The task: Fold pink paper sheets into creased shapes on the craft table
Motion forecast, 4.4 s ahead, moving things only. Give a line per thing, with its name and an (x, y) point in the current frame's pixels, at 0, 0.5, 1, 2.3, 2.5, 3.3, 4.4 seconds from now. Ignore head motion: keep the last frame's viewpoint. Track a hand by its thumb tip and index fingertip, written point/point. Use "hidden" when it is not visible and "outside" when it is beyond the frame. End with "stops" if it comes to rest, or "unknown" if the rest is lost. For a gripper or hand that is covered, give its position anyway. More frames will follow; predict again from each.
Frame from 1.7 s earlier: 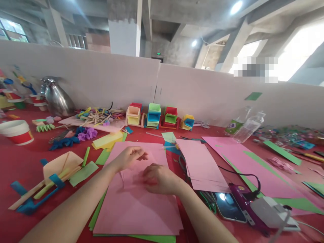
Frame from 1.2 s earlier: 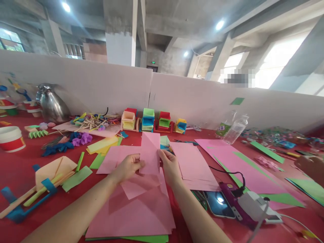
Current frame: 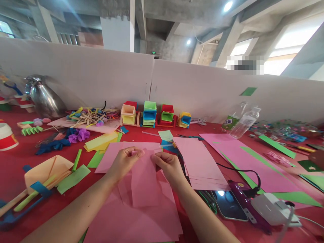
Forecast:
small folded pink paper: (145, 178) (145, 195) (147, 196) (167, 145) (165, 153) (159, 156) (159, 156)
square pink paper sheet: (128, 192) (128, 192) (128, 192) (139, 170) (138, 173) (133, 190) (135, 187)
left hand: (144, 152)/(143, 157) (145, 162)/(144, 164) (117, 137)/(115, 136) (128, 156)/(133, 152) unknown
right hand: (153, 155)/(152, 162) (146, 167)/(152, 178) (153, 160)/(154, 165) (174, 144)/(174, 138) (171, 149)/(172, 140) (152, 190)/(136, 185) (149, 182)/(141, 178)

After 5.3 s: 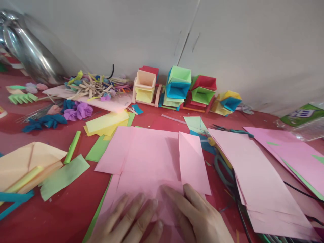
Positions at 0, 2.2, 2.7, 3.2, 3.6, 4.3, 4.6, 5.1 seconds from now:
small folded pink paper: (193, 163) (193, 163) (193, 163) (193, 163) (193, 163) (193, 163) (196, 165) (230, 146)
square pink paper sheet: (149, 199) (152, 200) (153, 201) (153, 210) stops
left hand: outside/(159, 223) (140, 238)/(154, 219) (127, 241)/(148, 218) (119, 237)/(115, 214) (150, 221)/(160, 163) (114, 218)/(146, 160) (141, 201)/(157, 153) (183, 183)/(191, 179)
right hand: (177, 206)/(163, 189) (176, 231)/(158, 227) unknown

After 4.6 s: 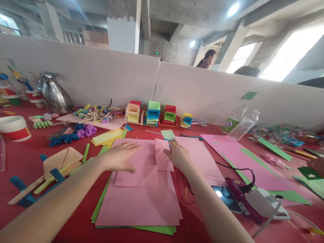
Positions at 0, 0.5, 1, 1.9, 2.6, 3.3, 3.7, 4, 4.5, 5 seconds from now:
small folded pink paper: (164, 155) (170, 137) (148, 145) (149, 147) (155, 140) (155, 141) (154, 142) (154, 147) (151, 153) (152, 147)
left hand: (133, 171)/(141, 148) (149, 151)/(156, 155) (142, 146)/(151, 145) (144, 144)/(149, 146) (147, 148)/(147, 149) (150, 149)/(154, 149) (150, 149)/(154, 149) (148, 148)/(152, 151) (146, 148)/(148, 153) (143, 143)/(154, 144)
right hand: (165, 151)/(168, 146) (175, 140)/(173, 139) (164, 143)/(165, 138) (154, 160)/(146, 158) (150, 155)/(147, 153) (155, 150)/(158, 140) (158, 147)/(162, 138) (157, 149)/(155, 142) (156, 151)/(151, 147) (160, 152)/(152, 142)

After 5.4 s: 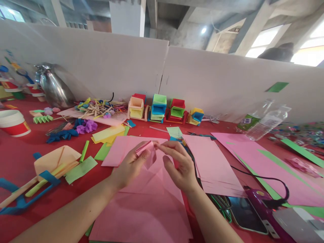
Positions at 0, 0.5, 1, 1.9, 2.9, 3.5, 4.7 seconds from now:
small folded pink paper: (148, 153) (152, 161) (149, 160) (148, 170) (146, 174) (147, 167) (149, 164)
left hand: (152, 148)/(159, 143) (161, 164)/(166, 159) (158, 162)/(156, 165) (156, 175)/(157, 177) (156, 173)/(160, 171) (155, 160)/(156, 170) (144, 148)/(158, 166)
right hand: (165, 157)/(155, 145) (160, 159)/(157, 153) (158, 161)/(155, 157) (157, 164)/(153, 167) (154, 163)/(154, 167) (157, 157)/(154, 158) (158, 155)/(156, 152)

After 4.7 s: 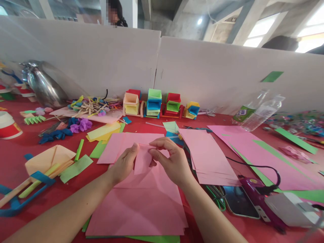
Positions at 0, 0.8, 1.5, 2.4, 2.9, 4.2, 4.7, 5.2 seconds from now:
small folded pink paper: (144, 159) (150, 154) (152, 151) (155, 139) (157, 144) (152, 147) (155, 143) (154, 140)
left hand: (138, 143)/(153, 160) (146, 146)/(150, 147) (145, 147)/(148, 149) (137, 139)/(140, 144) (144, 142)/(147, 150) (144, 143)/(141, 151) (148, 153)/(144, 161) (149, 150)/(145, 158)
right hand: (152, 149)/(151, 146) (159, 146)/(155, 142) (160, 144)/(158, 137) (167, 137)/(158, 143) (153, 147)/(152, 144) (149, 152)/(146, 148) (156, 145)/(158, 135) (151, 151)/(154, 144)

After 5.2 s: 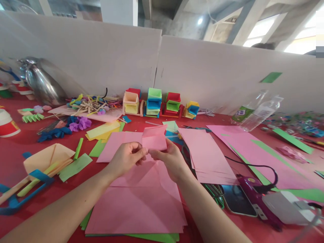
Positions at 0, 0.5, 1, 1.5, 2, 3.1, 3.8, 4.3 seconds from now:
small folded pink paper: (154, 139) (151, 142) (151, 148) (149, 152) (149, 151) (152, 158) (151, 145) (153, 152)
left hand: (149, 149)/(145, 157) (146, 147)/(143, 154) (145, 144)/(146, 153) (138, 138)/(148, 146) (147, 147)/(151, 149) (149, 155)/(150, 153) (142, 140)/(147, 150) (146, 144)/(145, 152)
right hand: (151, 150)/(154, 144) (153, 148)/(152, 144) (155, 147)/(152, 142) (161, 151)/(147, 147) (161, 150)/(145, 145) (153, 149)/(152, 153) (172, 136)/(157, 133) (151, 151)/(148, 148)

